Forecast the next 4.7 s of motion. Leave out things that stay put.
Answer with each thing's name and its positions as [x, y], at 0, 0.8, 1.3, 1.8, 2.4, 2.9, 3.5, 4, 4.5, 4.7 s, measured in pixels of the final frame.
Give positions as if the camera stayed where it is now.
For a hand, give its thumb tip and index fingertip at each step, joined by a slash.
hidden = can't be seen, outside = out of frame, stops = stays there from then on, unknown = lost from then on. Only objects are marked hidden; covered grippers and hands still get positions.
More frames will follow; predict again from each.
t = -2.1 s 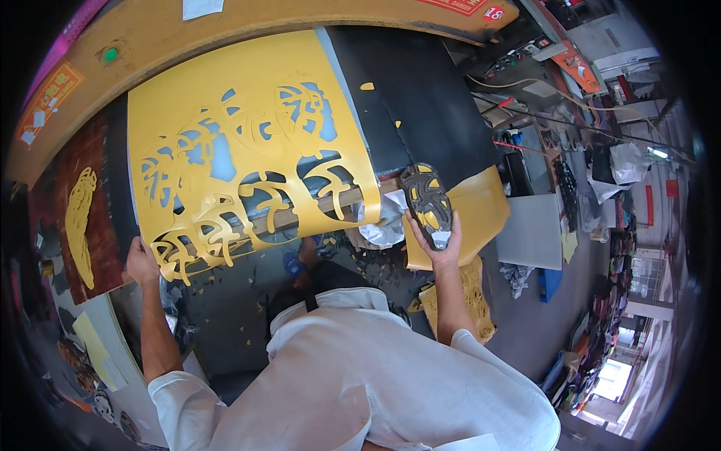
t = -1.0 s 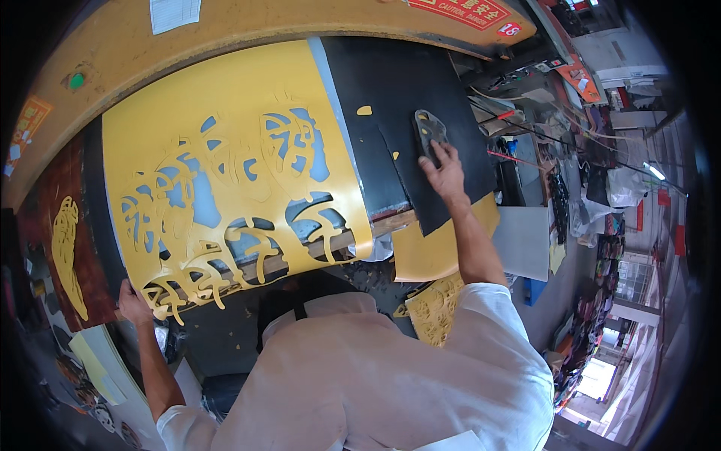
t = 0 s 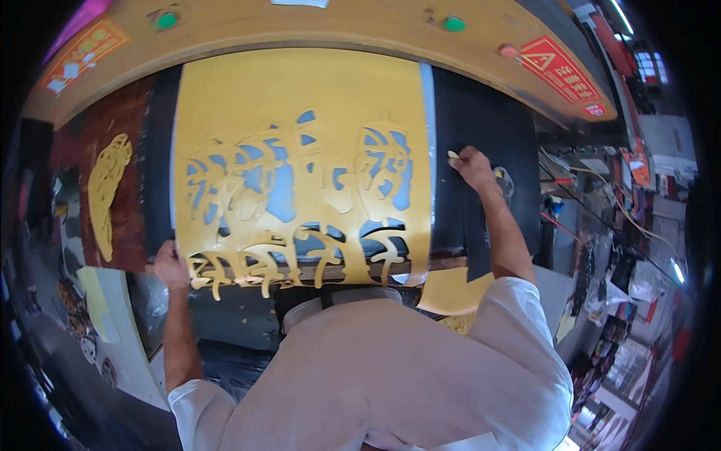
yellow leather sheet with cutouts: [304, 163] [304, 163] [304, 172] [288, 194] [300, 253] [386, 282] [501, 348] [481, 288] stops
left hand: [180, 242]/[178, 249] [176, 222]/[186, 227] [191, 248]/[194, 239] [181, 270]/[187, 270] [189, 266]/[196, 255] [288, 344]/[295, 332] [531, 339]/[540, 324] [298, 252]/[295, 241] [252, 247]/[248, 225] [249, 264]/[245, 247]
right hand: [453, 161]/[460, 158] [439, 248]/[446, 240] [426, 257]/[429, 244] [406, 274]/[400, 269] [378, 351]/[371, 335] [390, 393]/[393, 383] [484, 393]/[490, 391] [446, 292]/[443, 284] [369, 253]/[365, 245] [325, 250]/[334, 232]

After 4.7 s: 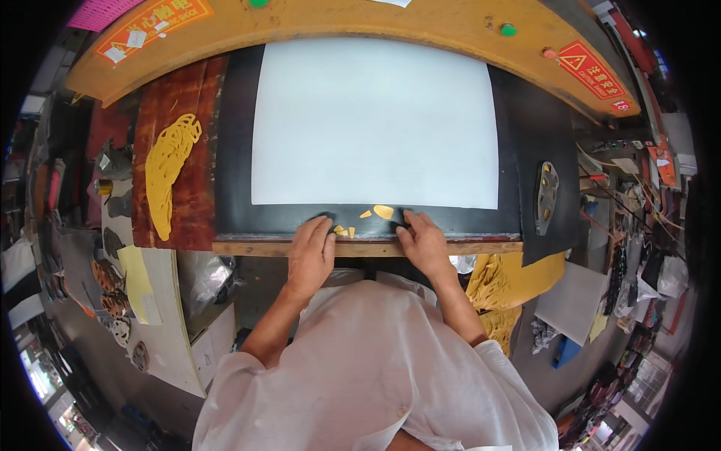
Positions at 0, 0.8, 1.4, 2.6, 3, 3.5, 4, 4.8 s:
white cutting board: [375, 121] [375, 121] [375, 121] [380, 120] [374, 122] [374, 152] [377, 160] [371, 160]
bunch of yellow leather scraps: [374, 215] [343, 223] [402, 244] hidden hidden hidden hidden hidden
left hand: [331, 239]/[327, 222] [335, 231]/[334, 213] [400, 245]/[404, 247] [236, 165]/[227, 164] [263, 156]/[247, 165] [260, 213]/[241, 225] [249, 190]/[244, 201] [243, 147]/[246, 167]
right hand: [402, 228]/[408, 213] [347, 235]/[349, 223] [407, 241]/[398, 237] [496, 179]/[497, 188] [489, 174]/[490, 183] [494, 227]/[497, 235] [494, 201]/[492, 208] [499, 168]/[492, 189]

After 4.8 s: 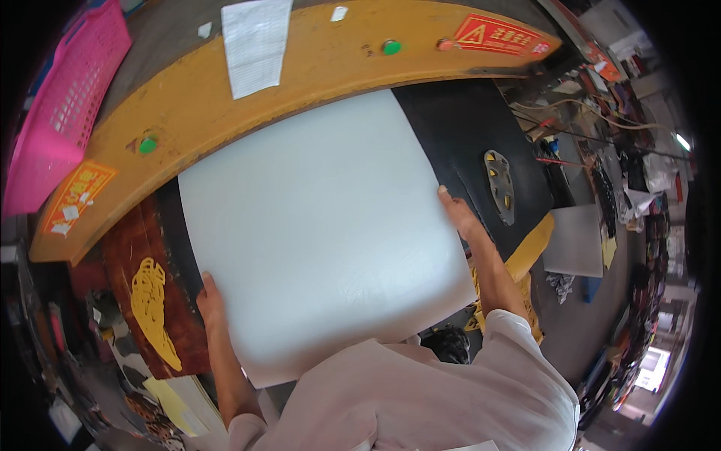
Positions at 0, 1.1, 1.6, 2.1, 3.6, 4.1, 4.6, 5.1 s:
white cutting board: [321, 231] [472, 307] [451, 399] [463, 426] stops
left hand: [205, 272]/[217, 284] [417, 269]/[387, 249] [506, 361]/[500, 351] [407, 322]/[396, 314] [435, 325]/[429, 321] [480, 313]/[471, 316] [481, 304]/[473, 310] [508, 301]/[504, 302]
right hand: [441, 186]/[445, 204] [490, 394]/[471, 389] outside [378, 426]/[375, 425] [496, 367]/[493, 368] [493, 377]/[488, 380] [490, 380]/[486, 379] [485, 393]/[485, 389]

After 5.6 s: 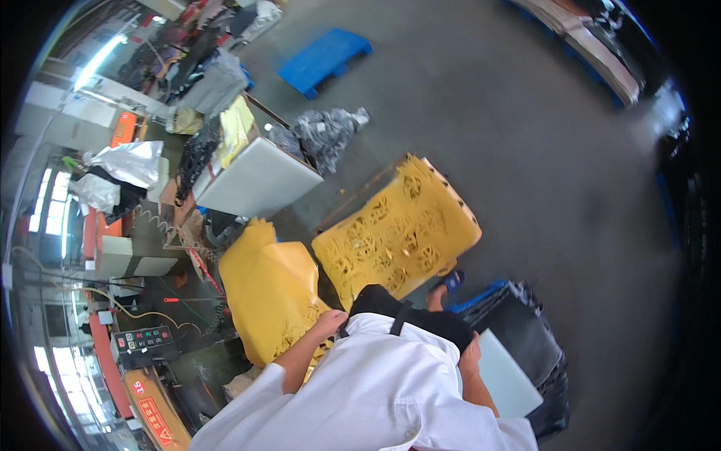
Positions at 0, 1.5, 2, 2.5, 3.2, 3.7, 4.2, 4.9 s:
red cigarette pack: hidden [434, 38] [371, 15] [331, 23] [252, 47] [215, 63] [204, 75] [189, 95]
cigarette: hidden hidden hidden hidden hidden [236, 74] [196, 59] [179, 124]
left hand: [346, 315]/[345, 323] [429, 34]/[425, 41] [373, 10]/[361, 11] [335, 19]/[323, 26] [255, 43]/[247, 52] [217, 60]/[211, 69] [203, 74]/[201, 81] [175, 106]/[176, 109]
right hand: [465, 337]/[471, 330] [442, 33]/[440, 39] [365, 13]/[370, 19] [330, 21]/[332, 23] [250, 47]/[251, 48] [208, 63]/[210, 63] [168, 58]/[166, 60] [160, 105]/[161, 112]

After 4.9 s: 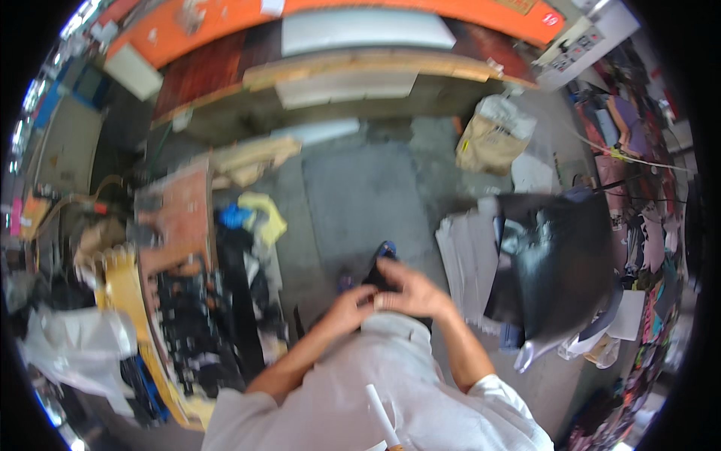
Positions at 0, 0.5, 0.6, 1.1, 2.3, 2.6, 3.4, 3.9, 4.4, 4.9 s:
red cigarette pack: [427, 314] [455, 237] [448, 214] [435, 187] hidden hidden hidden hidden hidden hidden
red rectangular sheet: hidden outside outside outside outside outside outside [305, 136] [350, 379] outside
left hand: [380, 307]/[381, 291] [416, 218]/[406, 219] [425, 201]/[416, 207] [448, 104]/[447, 110] outside outside [385, 16]/[373, 4] [398, 258]/[386, 253] [387, 410]/[391, 409] outside
right hand: [375, 306]/[376, 269] [452, 239]/[450, 237] [443, 217]/[440, 215] [426, 187]/[420, 183] [420, 175]/[417, 175] [421, 182]/[417, 181] outside [311, 82]/[299, 88] [272, 336]/[289, 332] outside

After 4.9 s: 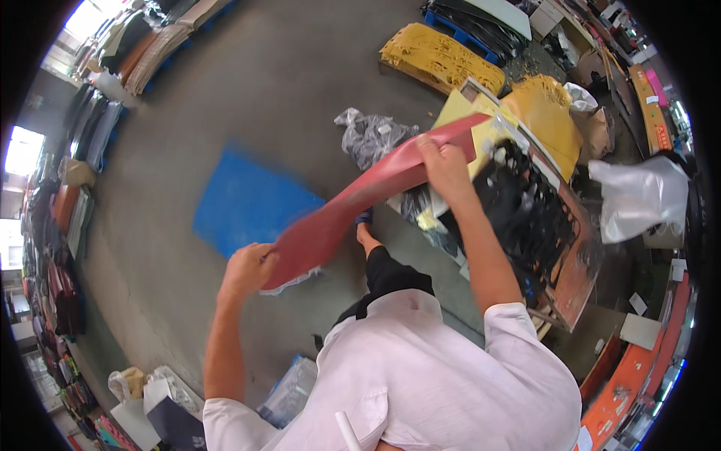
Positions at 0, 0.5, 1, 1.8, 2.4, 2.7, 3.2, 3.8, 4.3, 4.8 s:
red rectangular sheet: [366, 194] [249, 48] [272, 51] outside outside outside outside [539, 8] [565, 25] [615, 54]
left hand: [281, 247]/[272, 239] [232, 66]/[230, 62] [237, 52]/[244, 53] outside outside outside outside outside [553, 5]/[553, 6] [598, 31]/[600, 33]
right hand: [416, 137]/[421, 163] [260, 65]/[258, 61] [318, 46]/[315, 51] outside outside outside outside [538, 21]/[539, 27] [576, 52]/[575, 54] [618, 78]/[619, 82]

